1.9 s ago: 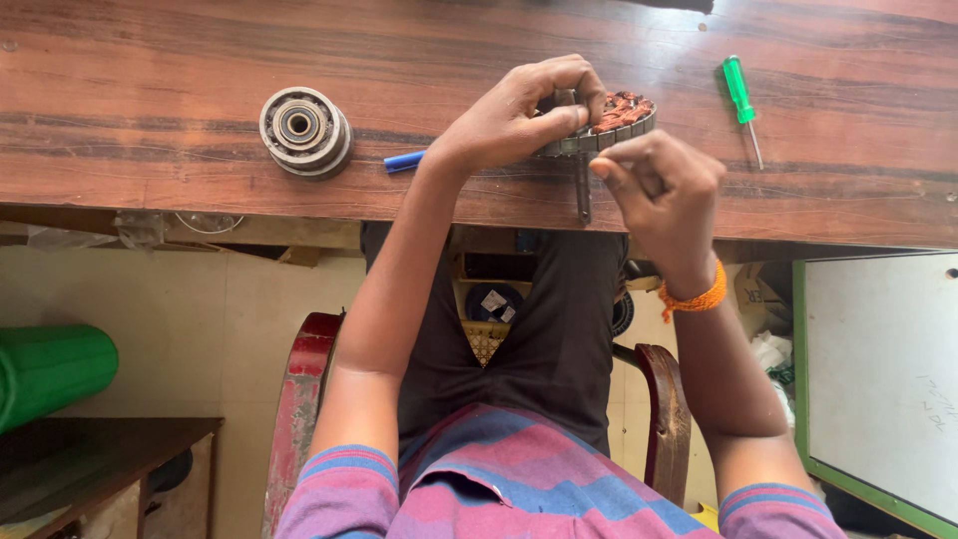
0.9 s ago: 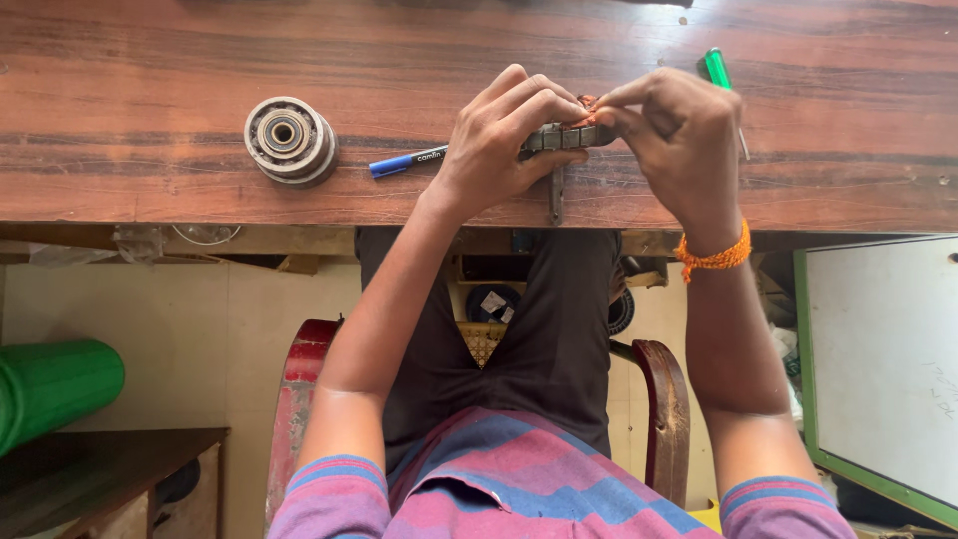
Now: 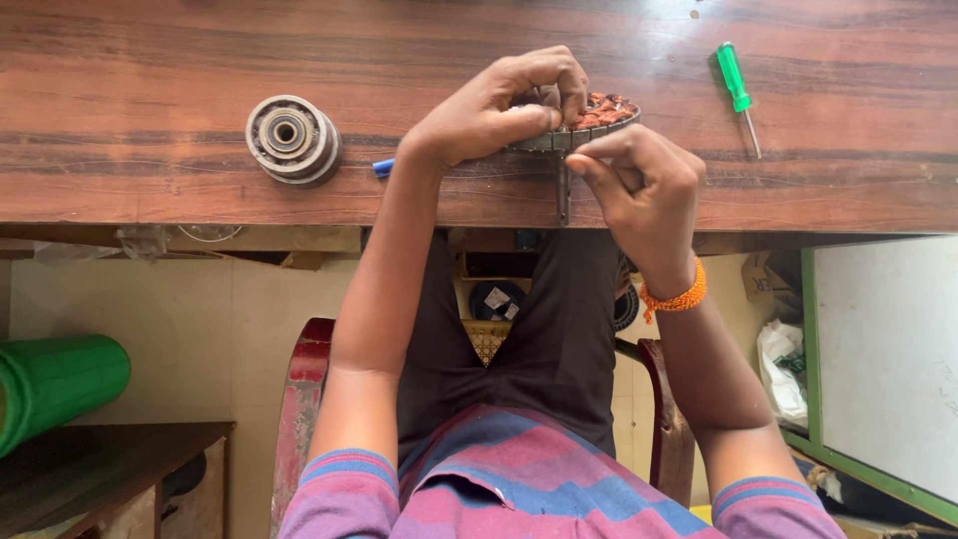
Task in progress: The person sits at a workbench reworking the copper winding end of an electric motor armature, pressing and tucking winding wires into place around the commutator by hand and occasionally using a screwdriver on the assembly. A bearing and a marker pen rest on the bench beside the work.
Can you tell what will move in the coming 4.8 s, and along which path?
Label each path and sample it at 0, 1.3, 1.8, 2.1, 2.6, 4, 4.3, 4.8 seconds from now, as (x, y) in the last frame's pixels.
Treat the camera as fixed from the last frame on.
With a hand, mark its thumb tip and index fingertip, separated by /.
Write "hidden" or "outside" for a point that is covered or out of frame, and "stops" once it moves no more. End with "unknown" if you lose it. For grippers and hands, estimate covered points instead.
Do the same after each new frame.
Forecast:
left hand: (547, 124)/(564, 118) (605, 103)/(597, 67) (565, 113)/(570, 112) (572, 133)/(579, 106) (597, 154)/(593, 112) (559, 126)/(569, 114) (592, 174)/(596, 112) (597, 158)/(589, 119)
right hand: (574, 156)/(590, 158) (608, 76)/(624, 65) (579, 125)/(601, 122) (571, 183)/(583, 189) (660, 148)/(663, 148) (570, 167)/(579, 174) (599, 184)/(598, 183) (636, 115)/(644, 121)

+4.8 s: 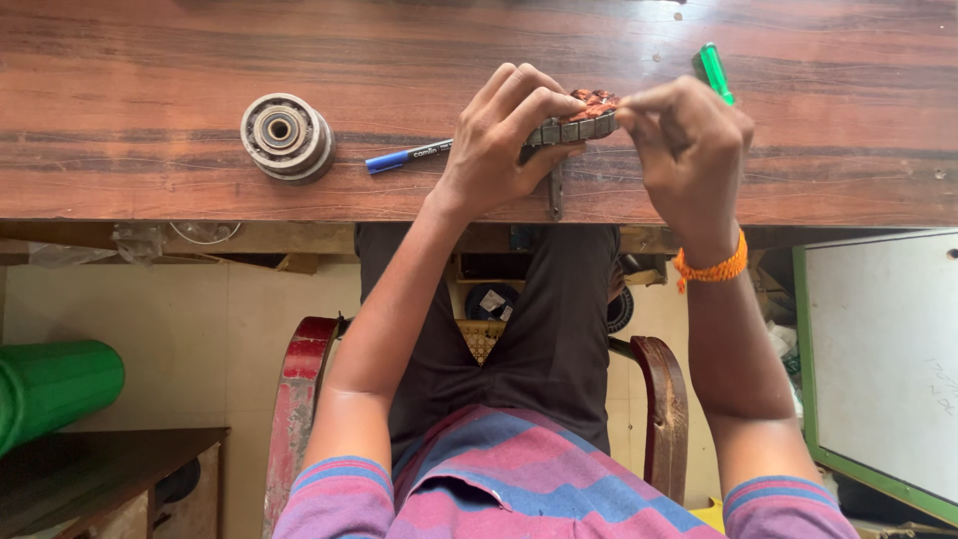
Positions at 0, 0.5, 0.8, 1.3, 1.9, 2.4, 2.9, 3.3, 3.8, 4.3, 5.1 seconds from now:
left hand: (584, 150)/(575, 110) (592, 87)/(578, 43) (568, 99)/(572, 98) (558, 131)/(559, 107) (585, 137)/(565, 112) (597, 130)/(562, 110) (568, 105)/(575, 96) (546, 119)/(562, 111) (550, 120)/(558, 111) (601, 145)/(593, 103) (595, 149)/(583, 111)
right hand: (621, 107)/(628, 112) (590, 55)/(606, 43) (587, 83)/(609, 90) (559, 163)/(566, 167) (629, 137)/(633, 128) (608, 88)/(612, 77) (593, 82)/(611, 83) (574, 150)/(588, 155) (570, 171)/(581, 177) (607, 152)/(611, 150) (614, 94)/(621, 97)

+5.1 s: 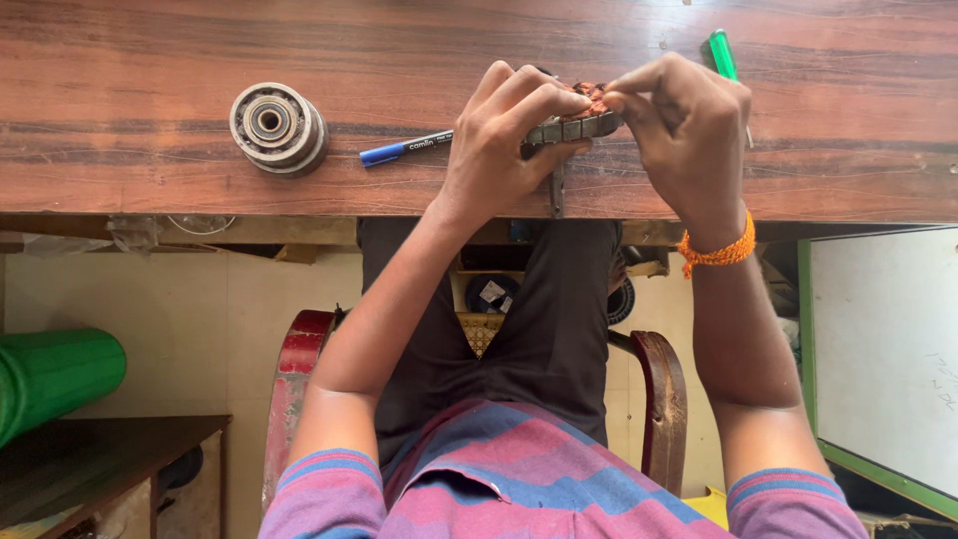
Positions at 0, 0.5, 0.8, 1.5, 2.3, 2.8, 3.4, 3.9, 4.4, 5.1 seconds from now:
left hand: (594, 146)/(582, 105) (578, 95)/(581, 90) (555, 113)/(563, 100) (587, 144)/(579, 99) (580, 149)/(573, 106) (576, 88)/(580, 79) (547, 116)/(560, 104) (591, 145)/(586, 101) (598, 147)/(583, 84) (551, 112)/(556, 107)
right hand: (614, 87)/(621, 91) (594, 61)/(617, 73) (566, 144)/(580, 147) (610, 151)/(615, 144) (590, 90)/(593, 90) (577, 50)/(597, 50) (558, 160)/(571, 162) (623, 153)/(629, 155) (604, 75)/(611, 72) (566, 128)/(590, 128)

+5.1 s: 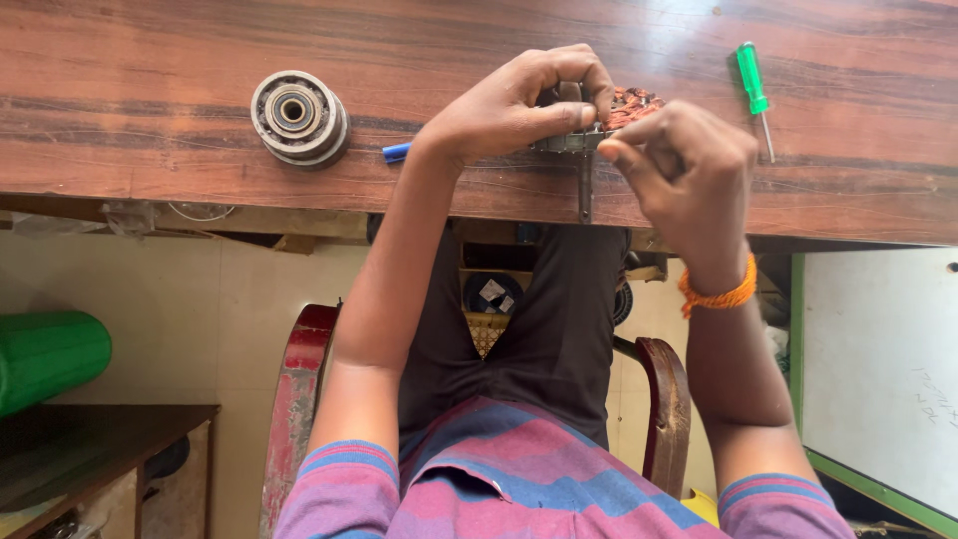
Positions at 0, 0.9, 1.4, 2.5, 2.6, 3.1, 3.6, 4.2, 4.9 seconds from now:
left hand: (589, 122)/(593, 116) (620, 156)/(617, 117) (631, 133)/(616, 75) (622, 177)/(632, 111) (626, 167)/(632, 112) (632, 154)/(625, 118) (643, 93)/(639, 58) (608, 123)/(620, 104) (636, 149)/(630, 110)
right hand: (603, 138)/(628, 140) (654, 149)/(662, 148) (634, 75)/(648, 75) (610, 172)/(618, 188) (626, 169)/(634, 181) (661, 124)/(670, 128) (648, 57)/(663, 51) (608, 159)/(622, 167) (670, 141)/(677, 141)

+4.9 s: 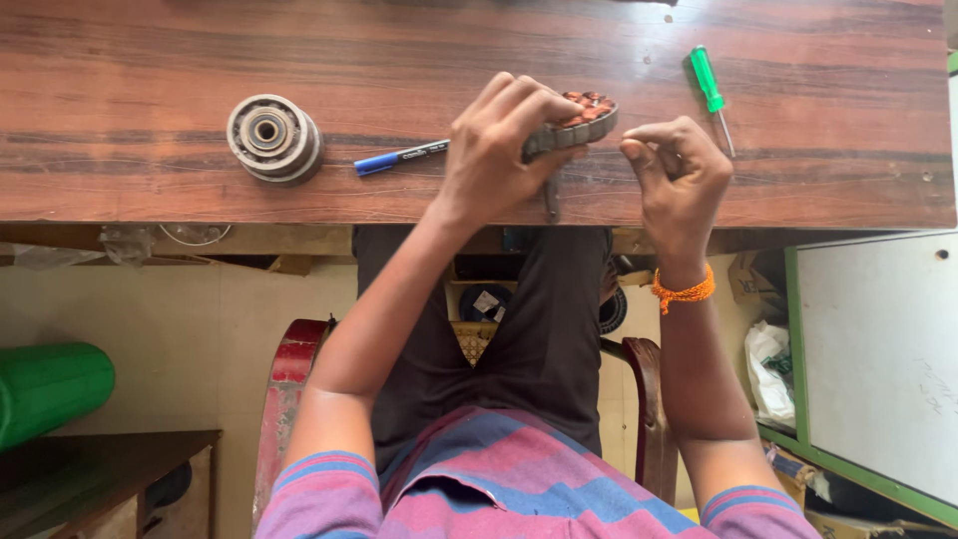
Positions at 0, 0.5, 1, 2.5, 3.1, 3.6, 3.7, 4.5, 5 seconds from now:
left hand: (587, 147)/(575, 110) (586, 149)/(567, 112) (566, 92)/(575, 80) (583, 148)/(567, 104) (561, 106)/(564, 102) (556, 134)/(560, 95) (567, 153)/(568, 97) (583, 132)/(566, 82) (554, 116)/(557, 110)
right hand: (621, 138)/(627, 137) (589, 88)/(602, 96) (584, 55)/(612, 63) (588, 87)/(592, 78) (568, 105)/(591, 110) (572, 169)/(576, 176) (589, 164)/(590, 169) (589, 82)/(592, 80) (566, 107)/(589, 109)

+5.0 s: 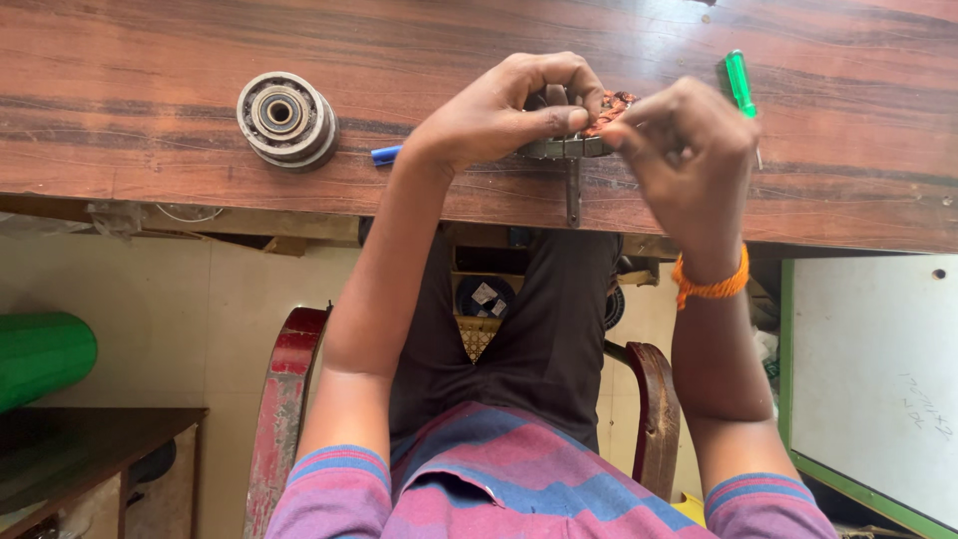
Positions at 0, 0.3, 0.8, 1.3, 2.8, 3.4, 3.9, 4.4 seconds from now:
left hand: (592, 125)/(593, 117) (587, 128)/(595, 113) (607, 171)/(615, 114) (613, 161)/(605, 121) (618, 166)/(615, 114) (617, 159)/(610, 118) (620, 111)/(609, 65) (596, 118)/(597, 111)
right hand: (605, 116)/(628, 119) (589, 163)/(601, 166) (610, 183)/(615, 185) (640, 126)/(653, 129) (610, 176)/(616, 176) (636, 116)/(640, 112) (621, 75)/(630, 64) (597, 150)/(615, 147)

